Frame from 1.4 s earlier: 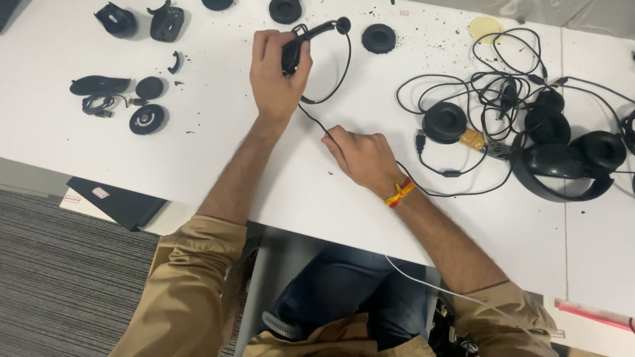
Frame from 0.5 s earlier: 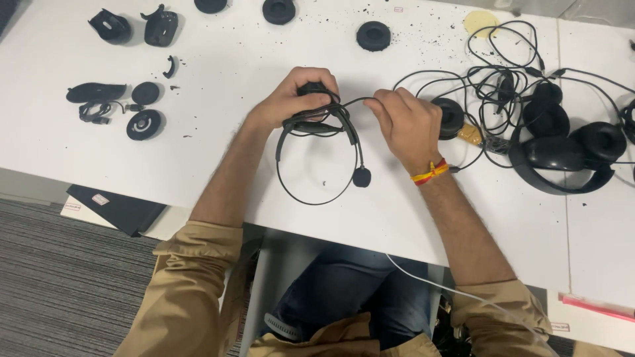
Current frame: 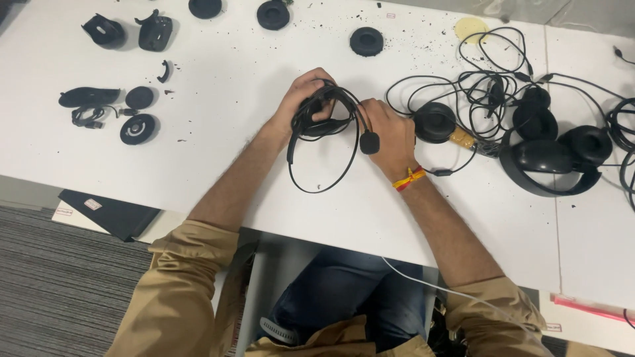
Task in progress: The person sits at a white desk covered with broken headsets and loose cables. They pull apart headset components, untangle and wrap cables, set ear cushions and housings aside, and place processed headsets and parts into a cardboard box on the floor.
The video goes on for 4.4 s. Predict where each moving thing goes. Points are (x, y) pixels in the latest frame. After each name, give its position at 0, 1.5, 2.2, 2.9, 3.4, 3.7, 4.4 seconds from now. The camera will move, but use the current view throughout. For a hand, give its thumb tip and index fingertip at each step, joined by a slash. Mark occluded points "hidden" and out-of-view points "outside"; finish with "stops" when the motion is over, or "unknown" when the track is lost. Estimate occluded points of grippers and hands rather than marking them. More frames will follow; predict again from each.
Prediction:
thin black headset with foam microphone and cable: (323, 121) (309, 82) (307, 73) (314, 92) (324, 141) (334, 134) (327, 96)
left hand: (321, 81)/(330, 91) (278, 58)/(284, 62) (279, 55)/(281, 56) (315, 71)/(308, 63) (338, 110)/(340, 113) (339, 95)/(345, 103) (304, 62)/(319, 78)
right hand: (358, 107)/(363, 107) (325, 132)/(332, 131) (302, 160)/(315, 153) (341, 135)/(353, 133) (367, 118)/(378, 116) (372, 114)/(373, 111) (361, 113)/(364, 111)

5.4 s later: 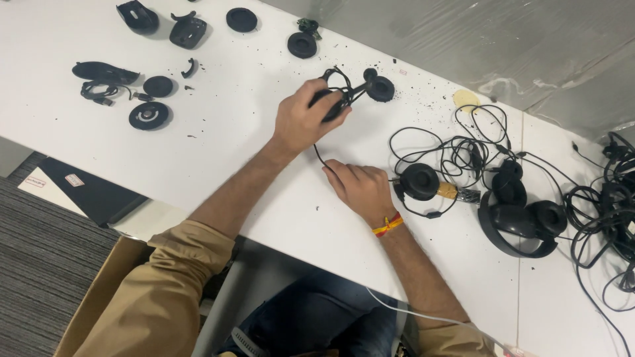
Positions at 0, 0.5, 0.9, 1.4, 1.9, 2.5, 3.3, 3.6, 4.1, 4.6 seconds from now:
thin black headset with foam microphone and cable: (335, 100) (348, 124) (339, 161) (344, 151) (347, 151) (356, 127) (351, 118) (325, 124) (339, 154) (335, 91)
left hand: (346, 107)/(334, 93) (356, 126)/(351, 111) (355, 136)/(353, 140) (351, 119)/(355, 130) (352, 119)/(354, 131) (338, 98)/(343, 108) (351, 99)/(345, 88) (331, 104)/(331, 96) (353, 124)/(356, 133) (307, 72)/(317, 80)
right hand: (328, 169)/(334, 163) (370, 151)/(387, 152) (383, 145)/(398, 143) (377, 150)/(379, 144) (378, 149)/(382, 144) (360, 162)/(362, 157) (355, 163)/(369, 165) (378, 155)/(399, 158) (395, 142)/(403, 145) (353, 154)/(359, 150)

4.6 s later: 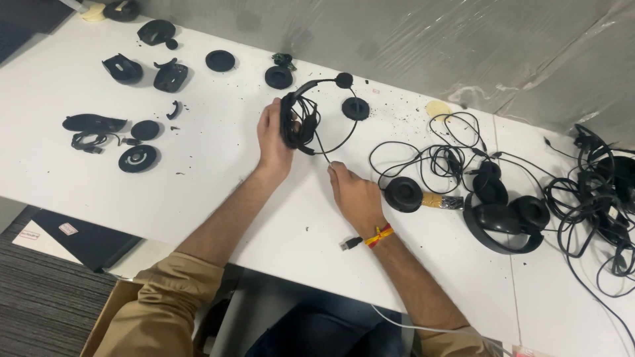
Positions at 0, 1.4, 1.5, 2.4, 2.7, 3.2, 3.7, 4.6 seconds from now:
thin black headset with foam microphone and cable: (308, 117) (316, 180) (321, 168) (336, 146) (336, 145) (346, 156) (339, 165) (326, 141)
left hand: (280, 102)/(290, 109) (331, 152)/(335, 157) (329, 139)/(335, 150) (315, 130)/(330, 136) (317, 130)/(332, 139) (326, 134)/(338, 143) (331, 141)/(333, 150) (317, 126)/(321, 131)
right hand: (331, 173)/(336, 168) (360, 164)/(360, 151) (367, 163)/(361, 149) (334, 175)/(335, 168) (331, 172)/(334, 167) (350, 158)/(354, 147) (351, 172)/(338, 159) (355, 162)/(359, 159)

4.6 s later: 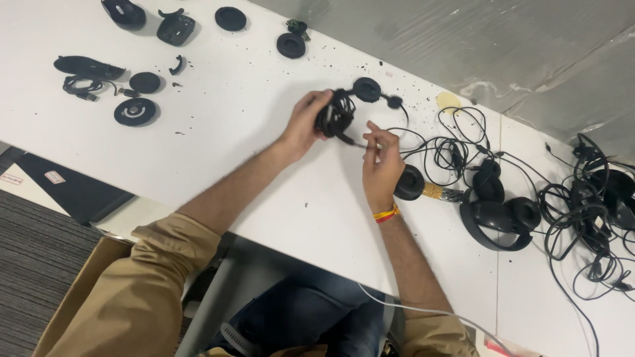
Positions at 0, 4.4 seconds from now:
left hand: (331, 96)/(335, 103) (308, 320)/(311, 303)
right hand: (367, 140)/(372, 136) (302, 161)/(306, 157)

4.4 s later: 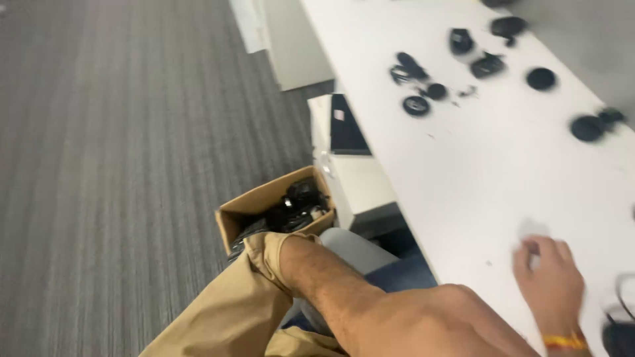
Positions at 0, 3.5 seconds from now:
right hand: (523, 250)/(531, 250) (542, 290)/(545, 284)

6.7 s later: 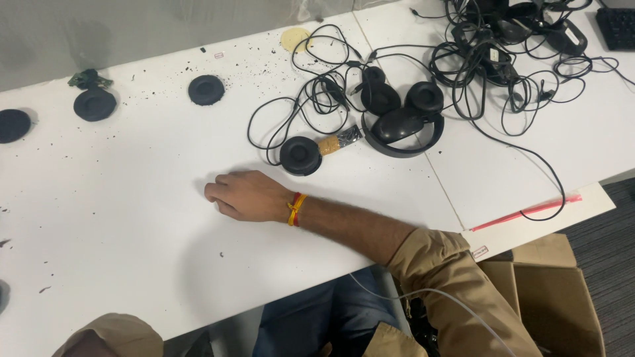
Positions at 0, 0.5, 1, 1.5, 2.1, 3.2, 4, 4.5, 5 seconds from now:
black and silver headset with cable: (506, 16) (506, 16) (506, 16) (506, 16) outside outside outside hidden hidden
right hand: (220, 200)/(217, 198) (210, 200)/(210, 195) (218, 198)/(216, 192) (210, 189)/(197, 172) outside outside (198, 76)/(198, 60) (205, 106)/(202, 116) (324, 59)/(318, 60)

